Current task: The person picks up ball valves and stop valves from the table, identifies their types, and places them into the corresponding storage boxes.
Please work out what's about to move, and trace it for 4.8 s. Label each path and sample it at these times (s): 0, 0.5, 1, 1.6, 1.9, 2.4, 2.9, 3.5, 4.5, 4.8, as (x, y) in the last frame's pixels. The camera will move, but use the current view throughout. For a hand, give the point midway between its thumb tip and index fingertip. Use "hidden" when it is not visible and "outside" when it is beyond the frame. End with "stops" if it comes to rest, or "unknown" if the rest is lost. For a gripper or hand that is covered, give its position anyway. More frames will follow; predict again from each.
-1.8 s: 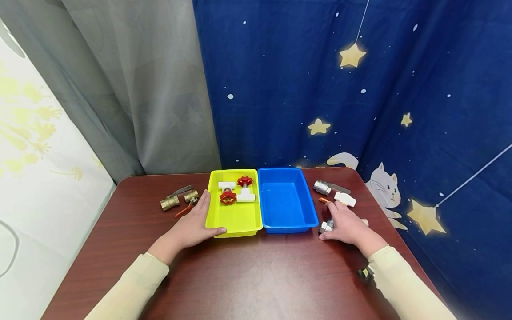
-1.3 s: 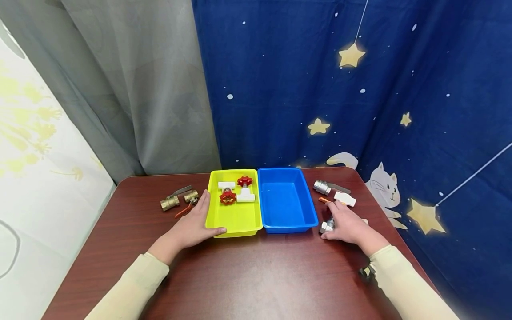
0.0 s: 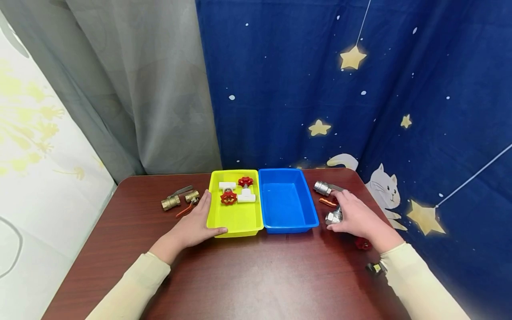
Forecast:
silver metal stop valve with red handwheel: (336, 215) (330, 212) (318, 205) (298, 203) (289, 201) (276, 200) (260, 203) (241, 206) (230, 208) (227, 209)
right hand: (326, 210) (321, 208) (307, 203) (286, 201) (277, 200) (263, 199) (247, 201) (229, 204) (218, 206) (216, 208)

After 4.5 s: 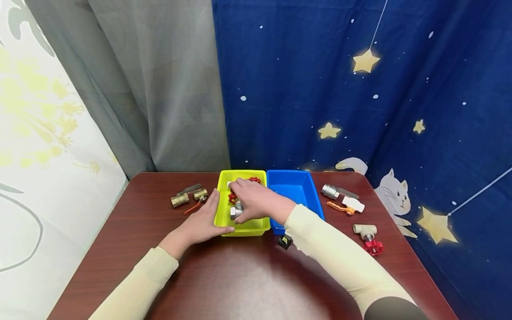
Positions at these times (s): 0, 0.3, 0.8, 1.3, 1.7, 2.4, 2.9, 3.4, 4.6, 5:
silver metal stop valve with red handwheel: (238, 207) (235, 208) (234, 209) (233, 212) (233, 213) (229, 215) (227, 218) (227, 222) (234, 217) (234, 217)
right hand: (226, 205) (224, 207) (223, 207) (222, 212) (222, 214) (221, 217) (219, 216) (221, 218) (225, 210) (253, 202)

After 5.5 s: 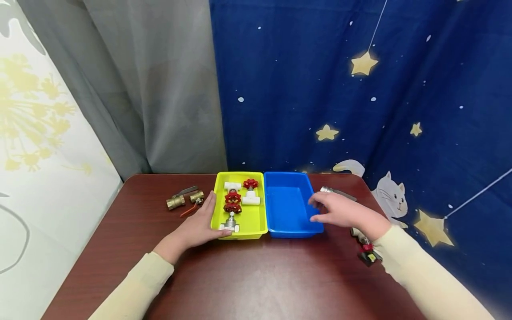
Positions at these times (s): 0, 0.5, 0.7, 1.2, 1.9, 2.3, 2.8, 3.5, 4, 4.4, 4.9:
beige stop valve with red handwheel: (360, 237) (360, 237) (360, 237) (360, 237) (364, 240) (363, 239) (363, 239) (359, 237) (357, 235) (358, 228) (351, 215)
right hand: (306, 213) (334, 229) (343, 232) (355, 239) (356, 242) (354, 242) (352, 241) (349, 239) (346, 236) (346, 229) (340, 215)

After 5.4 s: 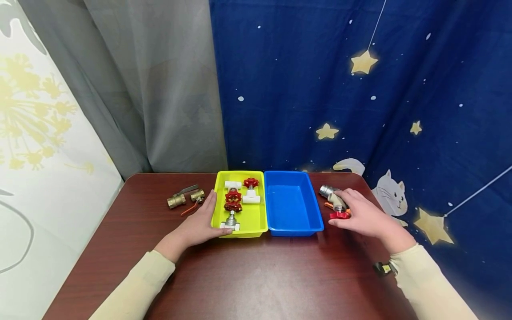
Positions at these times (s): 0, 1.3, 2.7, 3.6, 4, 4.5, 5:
beige stop valve with red handwheel: (339, 207) (297, 199) (259, 198) (248, 207) (252, 212) (252, 213) (253, 216)
right hand: (328, 207) (285, 201) (248, 202) (238, 208) (237, 210) (238, 212) (242, 221)

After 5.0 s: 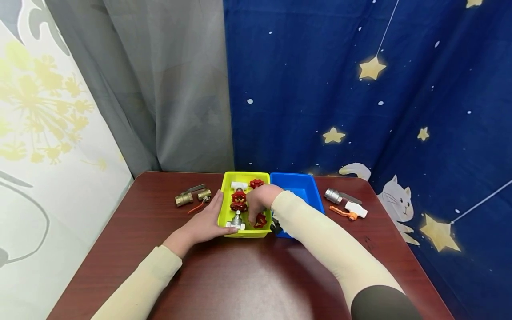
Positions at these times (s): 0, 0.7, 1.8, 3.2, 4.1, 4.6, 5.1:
right hand: (248, 220) (247, 224) (249, 225) (252, 198) (325, 190) (346, 194) (352, 199)

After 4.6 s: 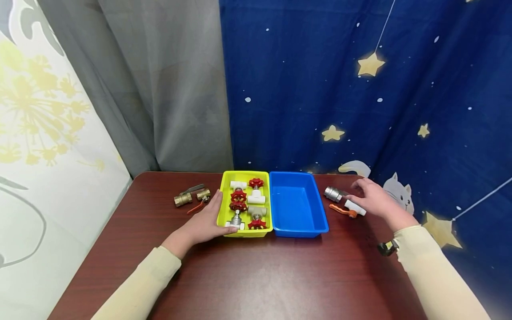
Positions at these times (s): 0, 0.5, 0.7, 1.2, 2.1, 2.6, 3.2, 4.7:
white ball valve with orange lever: (354, 209) (354, 209) (354, 209) (354, 209) (352, 207) (351, 208) (352, 208) (342, 197)
right hand: (345, 193) (351, 197) (350, 199) (345, 205) (346, 208) (346, 209) (345, 209) (334, 199)

